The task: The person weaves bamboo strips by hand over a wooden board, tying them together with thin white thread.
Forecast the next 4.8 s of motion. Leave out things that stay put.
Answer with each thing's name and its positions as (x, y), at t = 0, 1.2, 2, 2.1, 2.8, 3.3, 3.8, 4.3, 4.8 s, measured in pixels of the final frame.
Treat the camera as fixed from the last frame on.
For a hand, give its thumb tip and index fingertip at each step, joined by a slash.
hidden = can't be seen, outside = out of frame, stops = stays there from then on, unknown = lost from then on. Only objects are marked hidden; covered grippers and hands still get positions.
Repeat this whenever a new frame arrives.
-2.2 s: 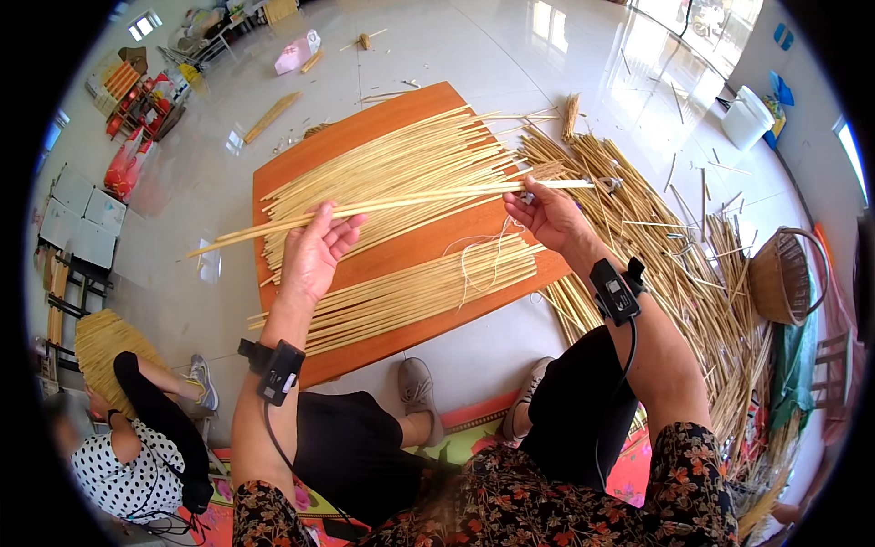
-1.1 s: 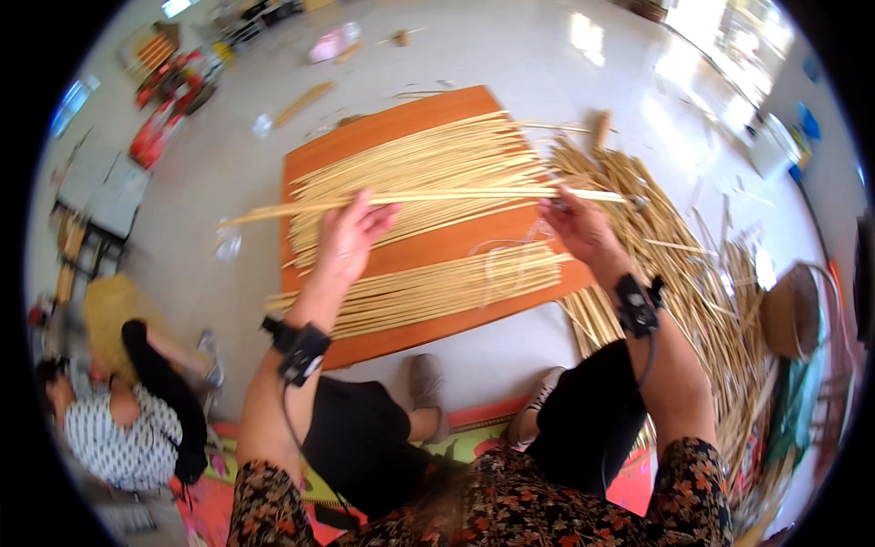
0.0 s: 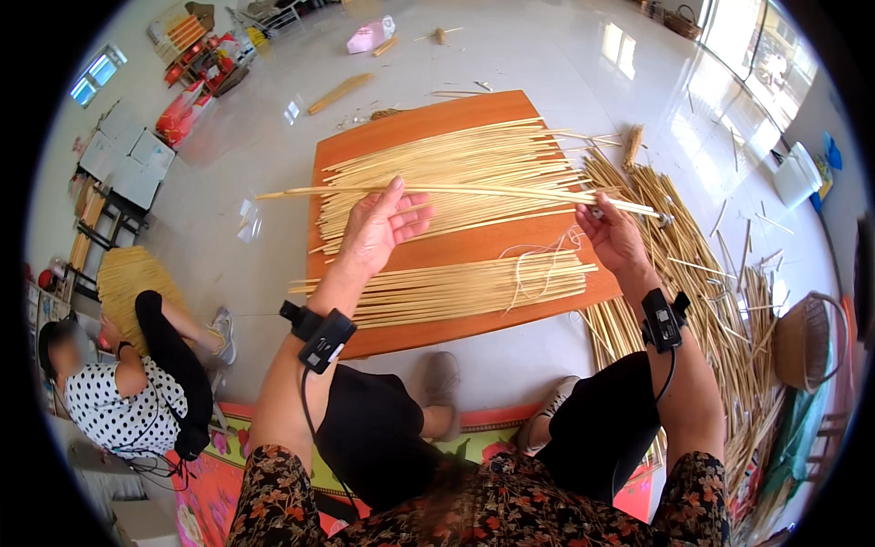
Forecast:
pair of bamboo strips: (465, 190) (439, 224) (437, 254) (437, 254) (449, 256) (435, 213) (399, 221) (399, 221) (371, 236)
white thread with needle: (536, 263) (538, 263) (570, 251) (568, 250) (567, 241) (570, 217) (567, 247) (562, 293) (548, 368)
left hand: (404, 188)/(413, 196) (494, 206)/(495, 191) (484, 254)/(489, 245) (484, 256)/(489, 247) (495, 255)/(497, 251) (463, 205)/(466, 197) (440, 206)/(439, 198) (466, 188)/(469, 182) (457, 199)/(462, 192)
right hand: (602, 197)/(595, 198) (570, 222)/(563, 230) (577, 306)/(575, 303) (582, 291)/(580, 291) (560, 260)/(557, 264) (626, 146)/(616, 148) unknown

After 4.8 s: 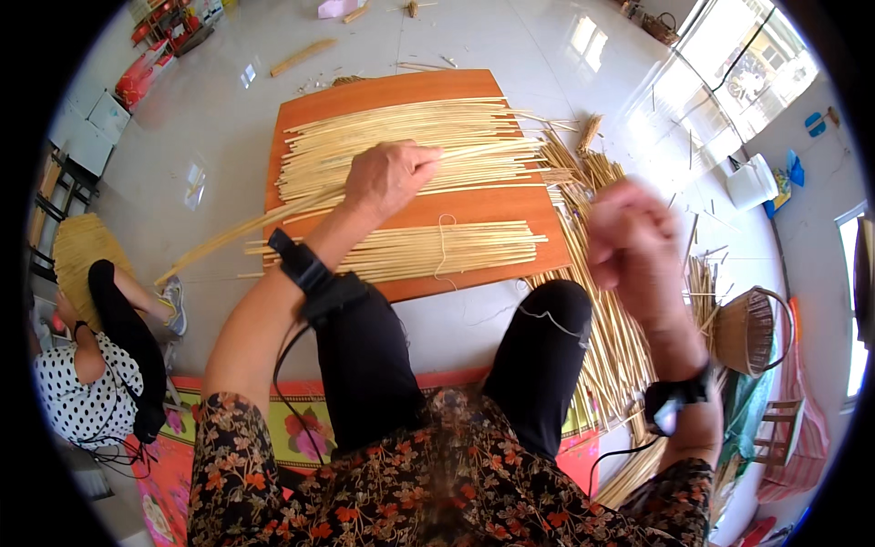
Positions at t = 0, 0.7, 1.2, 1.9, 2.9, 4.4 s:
pair of bamboo strips: (344, 193) (441, 202) (464, 199) (461, 198) (459, 209) (457, 239)
white thread with needle: (526, 312) (498, 213) (507, 219) (504, 216) (504, 221) (517, 215)
left hand: (432, 164)/(436, 157) (482, 198)/(489, 178) (489, 204)/(488, 195) (486, 203)/(485, 197) (495, 208)/(490, 206) (505, 235)/(512, 224)
right hand: (603, 209)/(594, 212) (517, 240)/(513, 232) (520, 245)/(516, 234) (516, 244)/(512, 232) (517, 243)/(512, 236) (533, 217)/(526, 234)

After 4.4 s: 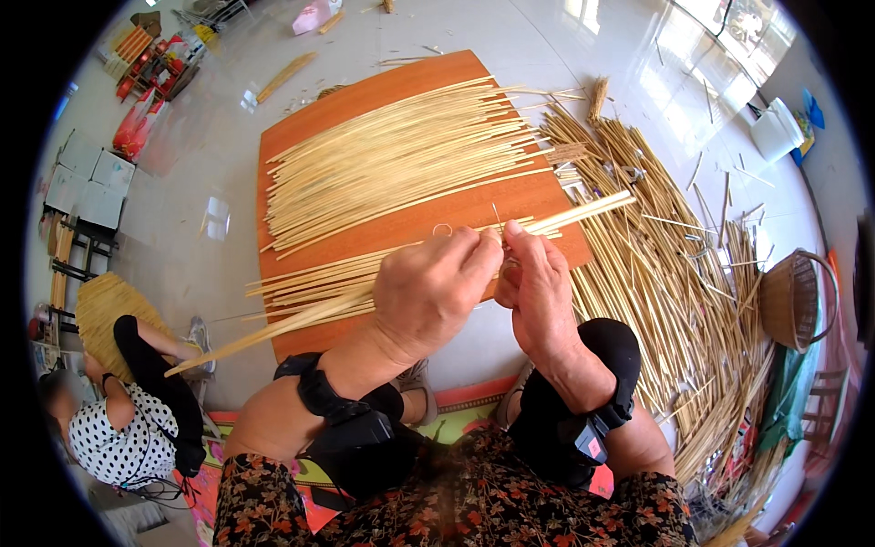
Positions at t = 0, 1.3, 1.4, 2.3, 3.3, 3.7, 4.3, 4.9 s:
pair of bamboo strips: (417, 273) (371, 217) (394, 237) (397, 232) (412, 245) (404, 263) (401, 280) (401, 275)
white thread with needle: (495, 226) (483, 257) (452, 210) (435, 217) (464, 164) (469, 174) stops
left hand: (479, 256)/(485, 242) (423, 222)/(411, 218) (435, 236)/(425, 231) (428, 217)/(424, 214) (443, 219)/(436, 219) (443, 231)/(438, 227) (435, 238)/(434, 234) (433, 252)/(442, 234)
right hand: (516, 224)/(509, 248) (436, 184)/(434, 184) (435, 132)/(437, 138) (455, 185)/(450, 186) (459, 206)/(461, 212) (481, 172)/(477, 181) (477, 181)/(473, 186) (474, 169)/(473, 178)

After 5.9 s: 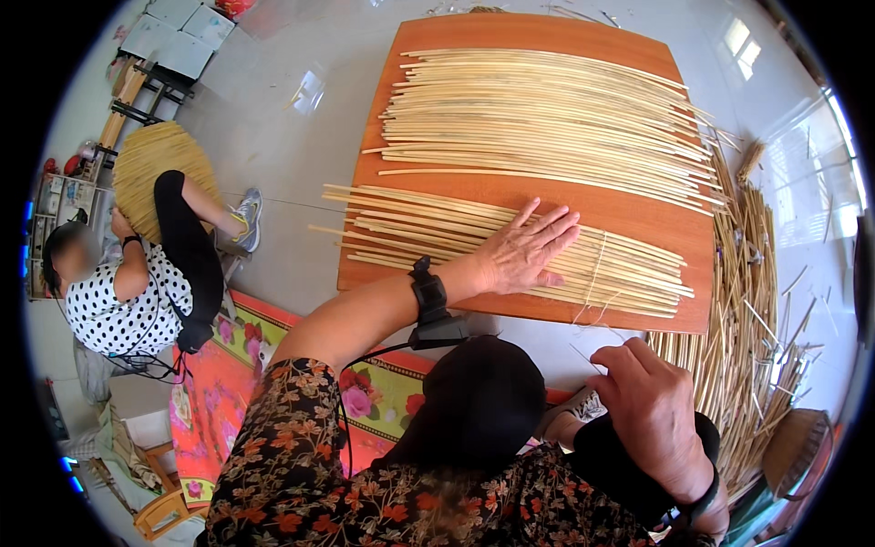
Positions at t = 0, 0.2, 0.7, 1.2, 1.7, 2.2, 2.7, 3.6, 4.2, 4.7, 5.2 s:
white thread with needle: (591, 304) (587, 306) (583, 307) (584, 296) (588, 276) (579, 299) (592, 303) (599, 293) (596, 290) (598, 312) (595, 303)
long bamboo strip: hidden hidden (555, 178) (569, 176) (572, 182) (584, 156) (590, 249) (581, 265) (569, 262) outside (516, 121)
long bamboo strip: hidden hidden hidden (570, 171) (573, 177) (584, 150) (590, 249) (581, 268) (570, 265) (594, 243) (635, 239)
left hand: (562, 281)/(576, 228) (562, 285)/(574, 229) (558, 270)/(573, 224) (555, 181)/(565, 173) (556, 180)/(564, 178) (541, 146)/(544, 149) (452, 261)/(462, 275) (427, 273)/(433, 283) (425, 267)/(425, 279) outside (357, 63)/(378, 64)
right hand: (600, 386)/(607, 367) (587, 380)/(594, 362) (573, 374)/(588, 356) (603, 358)/(612, 346) (611, 341)/(625, 328) (630, 288)/(623, 268) (675, 247)/(649, 242) (659, 283)/(634, 286) (646, 289)/(624, 273) (694, 261)/(675, 254) (696, 261)/(679, 250)

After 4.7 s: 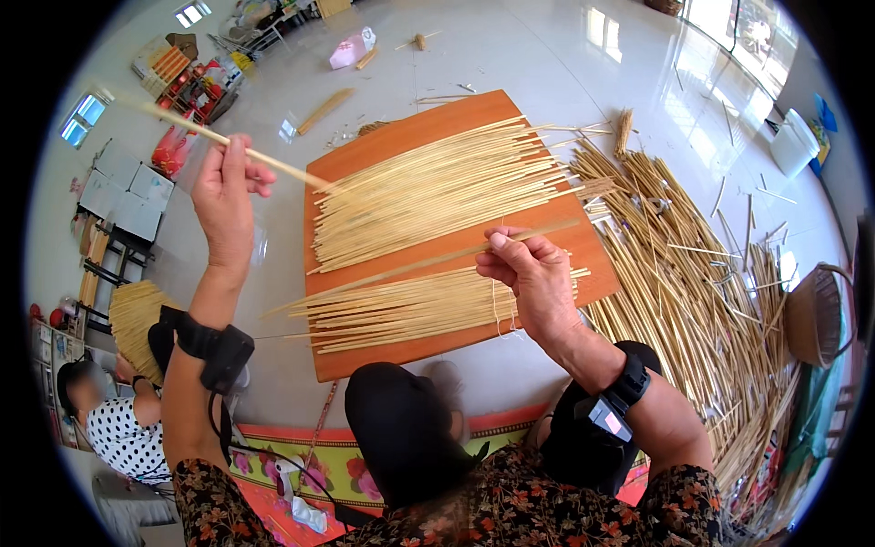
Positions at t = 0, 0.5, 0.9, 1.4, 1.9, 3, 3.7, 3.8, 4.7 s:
long bamboo strip: (253, 155) (373, 219) (371, 219) (376, 223) (418, 228) (390, 223) (428, 218) stops
long bamboo strip: (427, 264) (447, 248) (450, 247) (454, 241) (452, 225) (396, 226) (428, 222) stops
left hand: (244, 153)/(258, 157) (275, 220)/(286, 216) (269, 226)/(278, 224) (278, 233)/(285, 233) (322, 244)/(336, 258) (373, 217)/(389, 220) (359, 222)/(369, 219) (360, 221)/(369, 218) unknown
right hand: (498, 237)/(488, 242) (499, 236)/(487, 238) (504, 233)/(492, 233) (509, 228)/(497, 230) (532, 211)/(526, 216) (575, 212)/(573, 217) (563, 194)/(559, 204) (564, 195)/(559, 204) (575, 189)/(564, 200)

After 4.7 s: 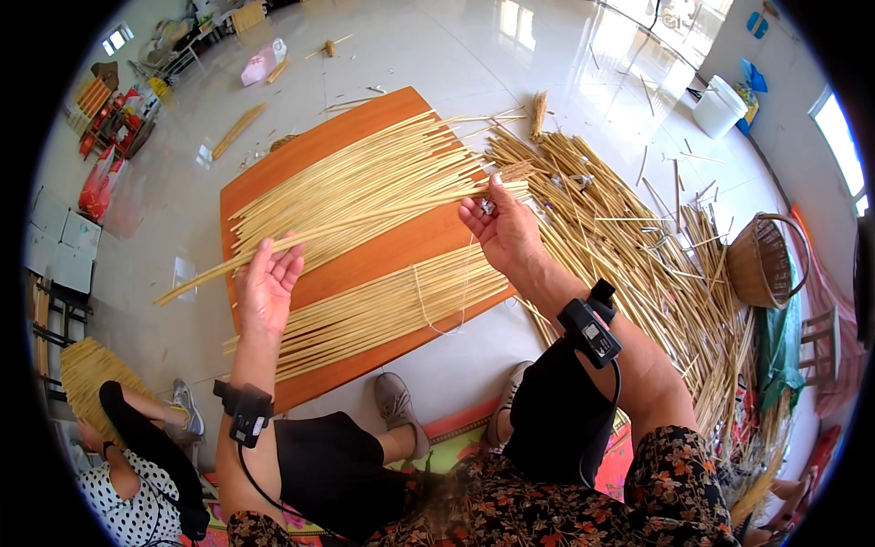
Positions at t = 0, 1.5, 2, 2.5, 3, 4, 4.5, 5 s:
long bamboo strip: (344, 224) (309, 237) (301, 236) (310, 234) (309, 235) (285, 236) (294, 229) (341, 224)
long bamboo strip: (344, 228) (311, 242) (303, 240) (311, 238) (310, 239) (288, 241) (297, 234) (341, 229)
right hand: (497, 176)/(485, 190) (494, 194)/(490, 199) (498, 189)/(494, 197) stops

